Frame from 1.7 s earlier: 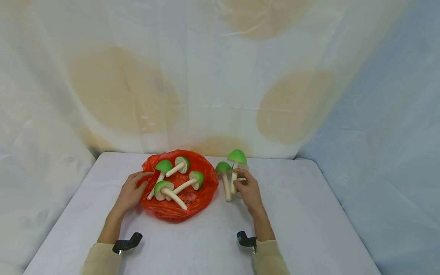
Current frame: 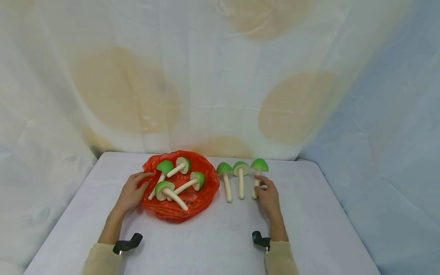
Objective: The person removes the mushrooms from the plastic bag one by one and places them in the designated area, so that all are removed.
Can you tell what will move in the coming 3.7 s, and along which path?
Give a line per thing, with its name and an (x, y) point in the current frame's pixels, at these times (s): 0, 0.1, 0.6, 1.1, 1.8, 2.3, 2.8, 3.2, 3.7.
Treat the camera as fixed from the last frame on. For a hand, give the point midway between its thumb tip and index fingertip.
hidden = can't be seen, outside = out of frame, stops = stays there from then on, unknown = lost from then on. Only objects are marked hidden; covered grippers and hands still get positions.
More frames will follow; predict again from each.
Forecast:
right hand: (256, 182) (256, 182) (258, 182) (259, 182) (258, 182) (259, 182) (249, 175) (231, 170) (198, 179)

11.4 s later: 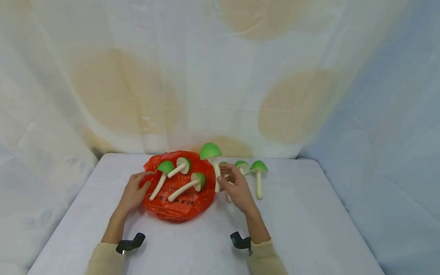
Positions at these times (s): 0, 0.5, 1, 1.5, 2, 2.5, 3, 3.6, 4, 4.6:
green-capped mushroom: hidden (233, 157) (246, 160) (260, 162) (271, 165) (277, 170) (278, 173) stops

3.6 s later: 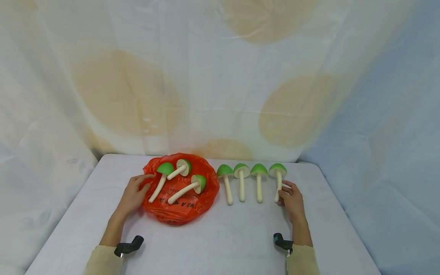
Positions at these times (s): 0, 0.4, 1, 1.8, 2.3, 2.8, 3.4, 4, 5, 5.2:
right hand: (282, 185) (281, 185) (281, 186) (282, 187) (280, 188) (282, 187) (284, 185) (280, 179) (244, 173) (235, 174)

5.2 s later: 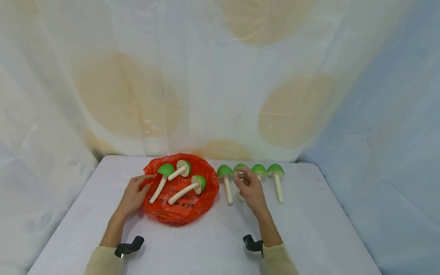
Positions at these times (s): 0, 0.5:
right hand: (235, 175) (210, 183)

